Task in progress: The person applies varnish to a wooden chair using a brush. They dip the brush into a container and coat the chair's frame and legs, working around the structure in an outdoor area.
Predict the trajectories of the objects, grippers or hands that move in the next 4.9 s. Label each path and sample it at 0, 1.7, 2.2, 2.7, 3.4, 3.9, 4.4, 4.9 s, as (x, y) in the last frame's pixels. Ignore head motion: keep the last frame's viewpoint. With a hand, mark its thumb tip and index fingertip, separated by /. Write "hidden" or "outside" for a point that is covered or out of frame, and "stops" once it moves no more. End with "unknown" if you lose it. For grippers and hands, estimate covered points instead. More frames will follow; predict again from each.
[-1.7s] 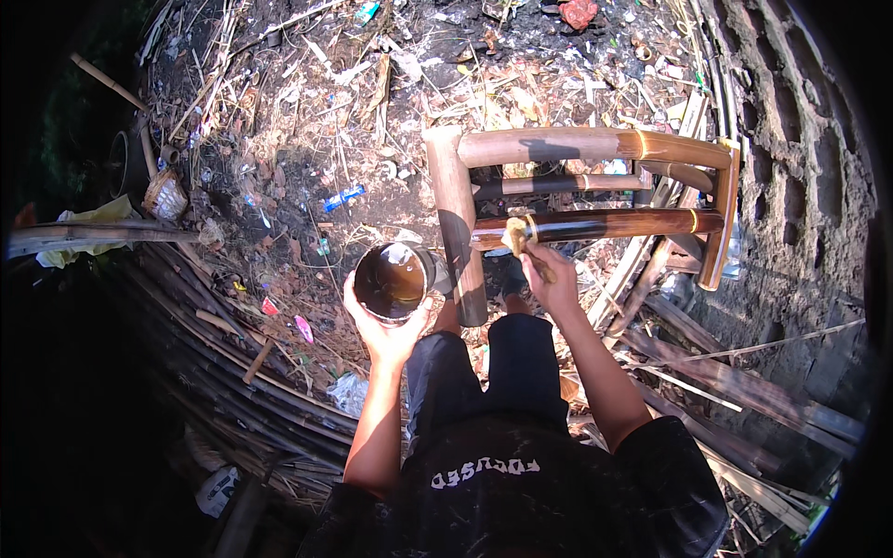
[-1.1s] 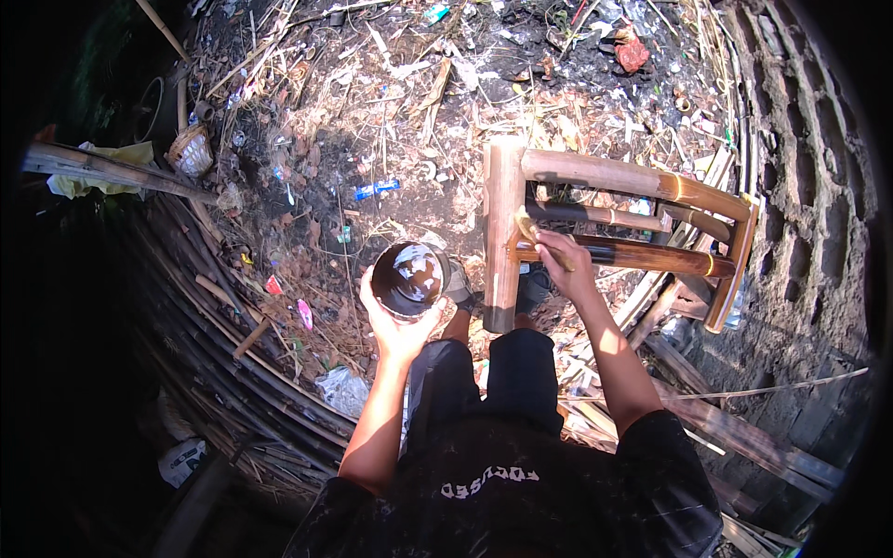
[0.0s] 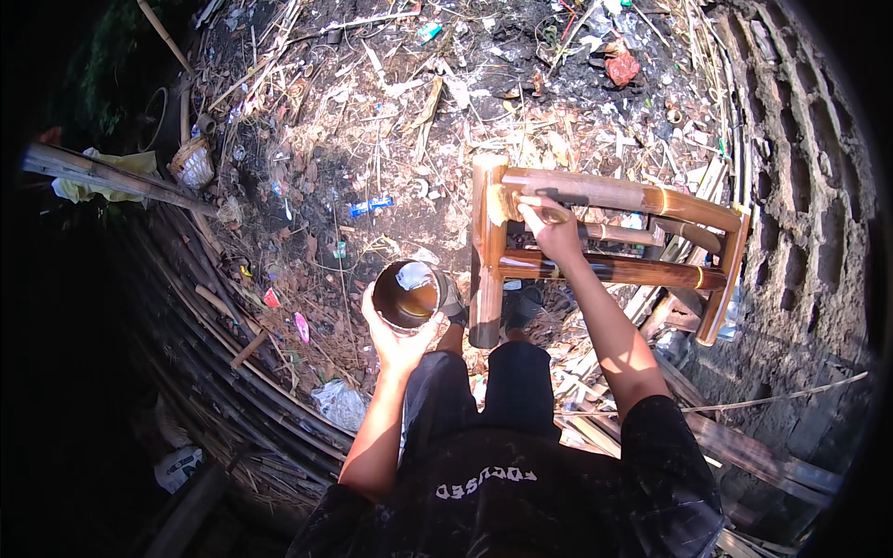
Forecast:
round metal varnish can: (412, 293) (412, 334) (486, 399) (488, 431) (441, 394) (434, 344) (461, 281) (520, 253)
wooden-handled paintbrush: (530, 208) (513, 322) (500, 399) (504, 443) (460, 433) (554, 337) (642, 215) (646, 202)
left hand: (438, 316)/(375, 280) (444, 351)/(382, 329) (512, 414)/(462, 391) (511, 438)/(467, 420) (462, 416)/(421, 376) (447, 371)/(404, 316) (484, 310)/(415, 257) (545, 286)/(468, 229)
right hand: (522, 213)/(521, 203) (514, 318)/(514, 311) (492, 407)/(491, 393) (501, 454)/(498, 437) (456, 445)/(453, 427) (573, 344)/(567, 325) (641, 217)/(644, 210) (645, 202)/(645, 198)

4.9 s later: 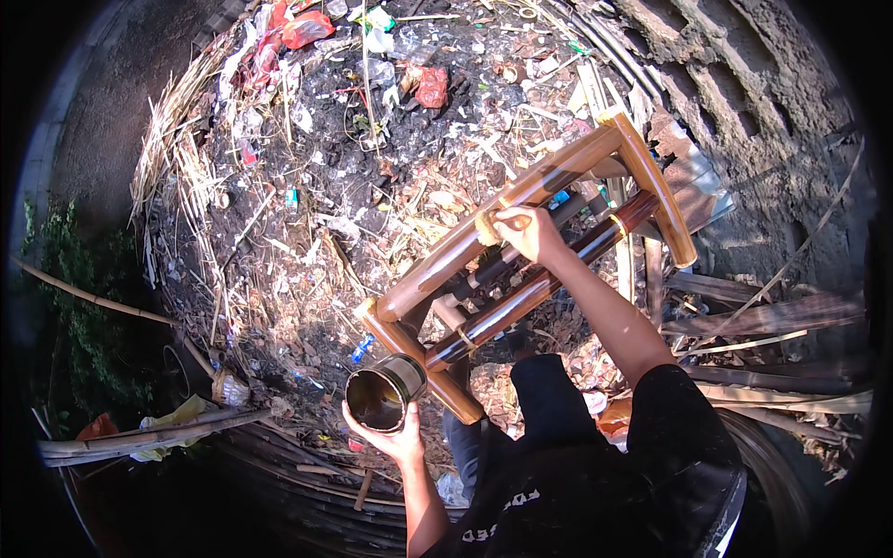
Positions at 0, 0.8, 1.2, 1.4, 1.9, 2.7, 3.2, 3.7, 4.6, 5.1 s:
round metal varnish can: (384, 393) (338, 408) (329, 418) (331, 415) (318, 413) (305, 418) (297, 403) (297, 357) (335, 321) (370, 296)
wooden-handled paintbrush: (502, 225) (415, 285) (413, 275) (427, 307) (392, 341) (372, 325) (392, 331) (455, 414) (410, 386) (415, 377)
left hand: (414, 403)/(342, 402) (366, 414)/(310, 418) (356, 422)/(304, 424) (357, 421)/(306, 421) (342, 420)/(294, 416) (326, 427)/(286, 419) (316, 417)/(271, 394) (306, 377)/(278, 335) (333, 336)/(324, 301) (366, 311)/(367, 279)
right hand: (499, 228)/(501, 220) (413, 283)/(419, 276) (409, 270)/(421, 265) (428, 312)/(426, 300) (406, 353)/(390, 347) (370, 326)/(369, 320) (389, 332)/(398, 324) (453, 416)/(462, 414) (408, 391)/(415, 394) (410, 373)/(413, 378)

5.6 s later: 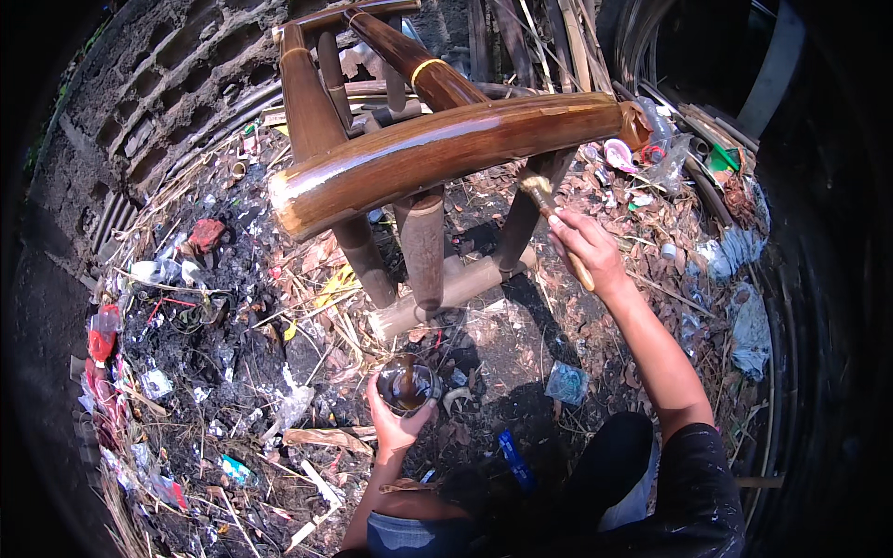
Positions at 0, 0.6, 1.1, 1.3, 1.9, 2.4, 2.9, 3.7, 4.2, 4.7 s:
round metal varnish can: (407, 386) (413, 395) (428, 401) (427, 402) (433, 400) (428, 399) (414, 410) stops
wooden-handled paintbrush: (555, 226) (552, 231) (634, 181) (569, 207) (580, 184) (358, 292) (432, 271) (450, 303) (499, 235) (469, 266)
left hand: (435, 402)/(385, 367) (435, 412)/(391, 377) (446, 421)/(406, 385) (445, 424)/(405, 390) (456, 418)/(407, 389) (451, 416)/(400, 390) (442, 426)/(390, 403) stops
right hand: (557, 238)/(554, 222) (558, 250)/(545, 229) (628, 185)/(635, 172) (567, 209)/(578, 191) (571, 188)/(580, 171) (372, 309)/(356, 297) (434, 285)/(417, 264) (458, 313)/(443, 301) (519, 237)/(510, 223) (476, 258)/(470, 254)

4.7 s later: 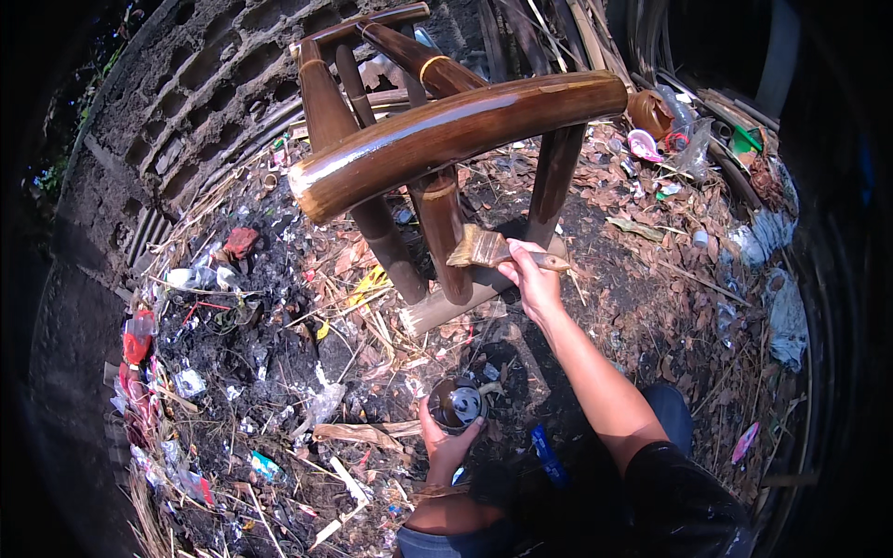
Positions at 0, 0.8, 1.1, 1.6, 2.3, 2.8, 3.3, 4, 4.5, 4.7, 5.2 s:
round metal varnish can: (456, 405) (457, 404) (465, 398) (477, 394) (483, 395) (468, 396) (445, 401) (453, 402) (457, 407) (460, 405) (449, 407)
wooden-handled paintbrush: (505, 252) (522, 265) (522, 275) (488, 380) (488, 383) (492, 376) (598, 240) (535, 268) (590, 240) (577, 256) (517, 282)
left hand: (482, 420)/(432, 391) (480, 420)/(431, 395) (489, 415)/(436, 390) (500, 413)/(451, 384) (504, 418)/(460, 384) (494, 413)/(445, 387) (473, 413)/(421, 393) (477, 416)/(428, 392) (479, 424)/(427, 396) (484, 423)/(431, 396) (476, 422)/(420, 399)
right hand: (511, 244)/(506, 241) (517, 264)/(522, 258) (517, 273)/(523, 269) (481, 383)/(485, 376) (485, 394)/(485, 380) (489, 372)/(491, 368) (592, 242)/(603, 224) (535, 274)/(530, 261) (588, 234)/(590, 229) (576, 255)/(579, 249) (513, 291)/(510, 280)

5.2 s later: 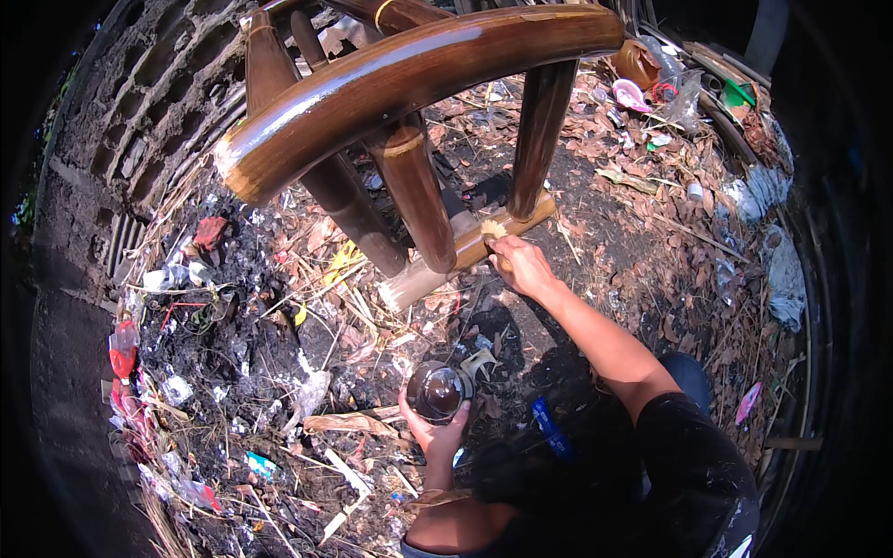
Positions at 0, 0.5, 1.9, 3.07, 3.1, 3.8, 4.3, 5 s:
round metal varnish can: (438, 391) (443, 388) (430, 397) (420, 393) (429, 389) stops
wooden-handled paintbrush: (498, 247) (589, 118) (486, 206) (404, 238) (429, 272) (420, 246) (495, 167) (675, 86)
right hand: (495, 257)/(491, 245) (579, 116)/(576, 91) (496, 195)/(483, 192) (419, 256)/(428, 250) (431, 268)/(439, 264) (425, 249)/(412, 231) (513, 177)/(478, 163) (672, 84)/(670, 72)

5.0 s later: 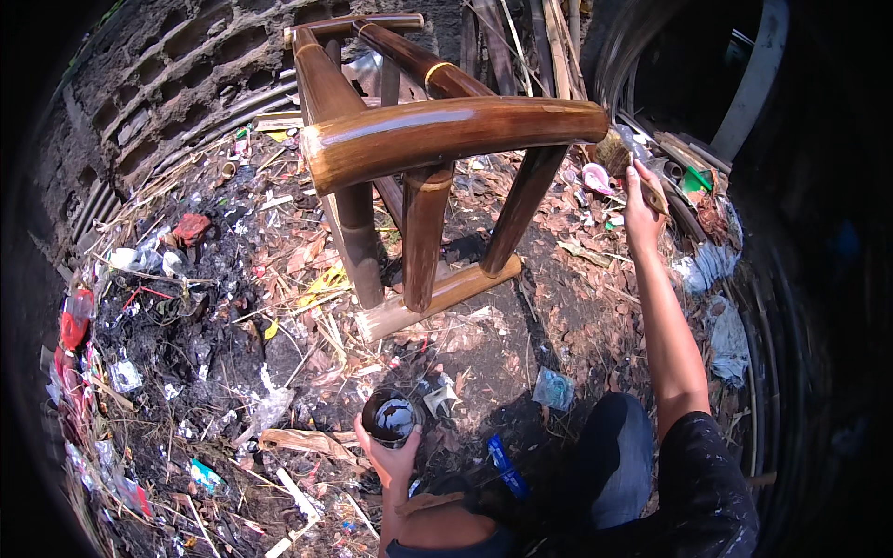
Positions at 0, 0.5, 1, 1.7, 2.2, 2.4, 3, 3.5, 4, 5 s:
round metal varnish can: (391, 417) (384, 419) (382, 423) (390, 424) (374, 429) stops
wooden-handled paintbrush: (631, 172) (558, 178) (489, 185) (461, 213) (391, 261) (400, 246) (392, 304) (377, 301) (390, 322) (389, 300)
left hand: (420, 430)/(364, 409) (409, 433)/(351, 413) (410, 438)/(349, 415) (418, 439)/(356, 419) (403, 441)/(344, 426) (399, 443)/(338, 429) (399, 445)/(341, 428) (406, 442)/(350, 426) stops
right hand: (629, 170)/(629, 161) (575, 194)/(563, 190) (511, 192)/(498, 193) (488, 223)/(468, 214) (410, 254)/(396, 247) (391, 247)/(399, 223) (398, 311)/(385, 297) (389, 312)/(375, 300) (396, 327)/(382, 320) (387, 304)/(390, 295)

